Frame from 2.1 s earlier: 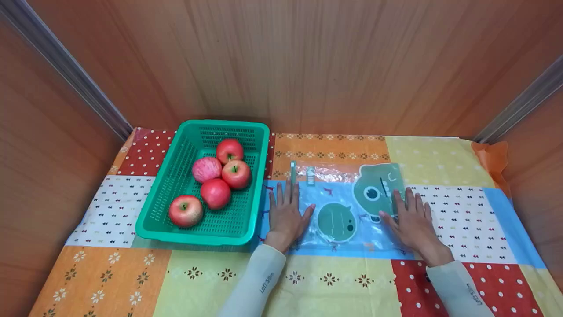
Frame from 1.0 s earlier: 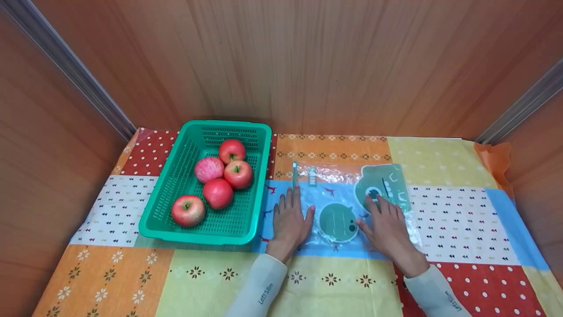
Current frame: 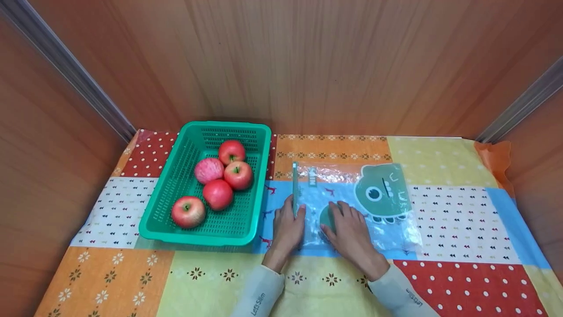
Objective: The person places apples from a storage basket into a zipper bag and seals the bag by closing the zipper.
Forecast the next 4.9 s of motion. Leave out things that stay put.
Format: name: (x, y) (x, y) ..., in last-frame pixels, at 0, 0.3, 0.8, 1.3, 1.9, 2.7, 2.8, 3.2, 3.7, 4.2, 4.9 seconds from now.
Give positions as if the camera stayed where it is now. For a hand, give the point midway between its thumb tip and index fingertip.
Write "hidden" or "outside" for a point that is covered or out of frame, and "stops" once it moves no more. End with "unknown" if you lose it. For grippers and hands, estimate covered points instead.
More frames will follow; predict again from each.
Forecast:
clear zipper bag with green dinosaur print: (355, 208) (359, 208) (368, 208) (369, 209) (369, 209) (370, 208) (370, 208) (370, 207) (366, 206) stops
left hand: (294, 201) (293, 200) (295, 199) (299, 201) (304, 206) (308, 214) (309, 215) (307, 216) (301, 216) stops
right hand: (322, 214) (315, 214) (309, 216) (311, 216) (313, 217) (313, 219) (313, 220) (316, 219) (327, 211) (344, 200) (342, 199)

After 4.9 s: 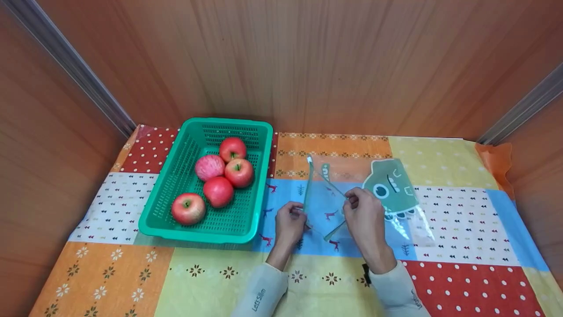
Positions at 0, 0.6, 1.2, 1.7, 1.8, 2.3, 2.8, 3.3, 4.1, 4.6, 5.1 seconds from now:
left hand: (301, 211) (296, 210) (294, 208) (295, 206) (296, 205) (299, 202) (292, 195) (268, 190) (229, 194) (210, 196) (199, 197)

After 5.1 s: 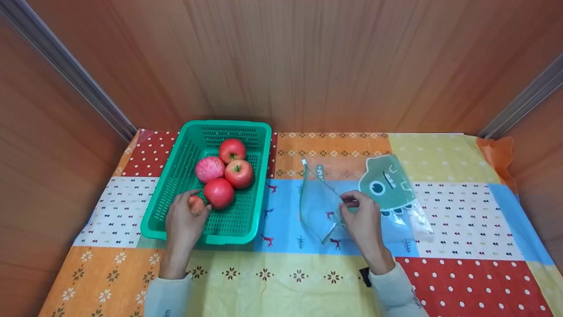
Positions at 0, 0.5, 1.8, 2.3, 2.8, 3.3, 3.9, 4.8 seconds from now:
red-yellow apple with stem: (189, 210) (190, 210) (191, 210) (191, 210) (192, 205) (193, 204) (196, 198) (225, 190)
left hand: (200, 199) (191, 202) (189, 209) (189, 207) (190, 203) (189, 202) (191, 195) (220, 190)

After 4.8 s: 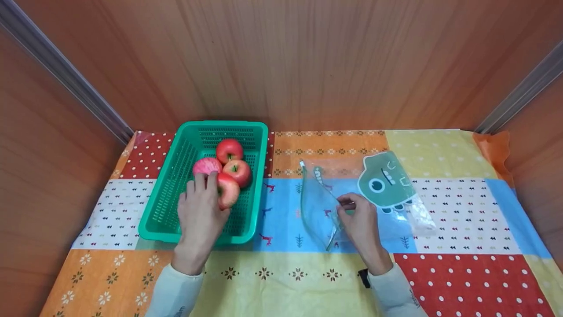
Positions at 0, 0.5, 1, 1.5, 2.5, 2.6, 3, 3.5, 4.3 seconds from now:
red-yellow apple with stem: (223, 190) (246, 193) (272, 202) (292, 214) (306, 218) (306, 218) (310, 217) (312, 216) (317, 212)
left hand: (218, 190) (243, 191) (269, 201) (291, 213) (305, 217) (306, 217) (308, 218) (310, 215) (316, 209)

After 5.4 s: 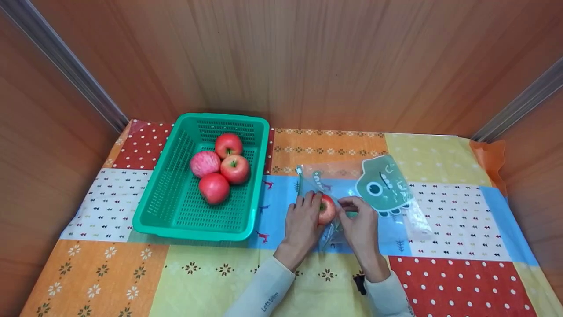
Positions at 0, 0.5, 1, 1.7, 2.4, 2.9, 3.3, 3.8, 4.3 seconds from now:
left hand: (320, 209) (317, 210) (311, 212) (295, 200) (265, 191) (248, 190) (235, 189) (223, 188) (212, 189)

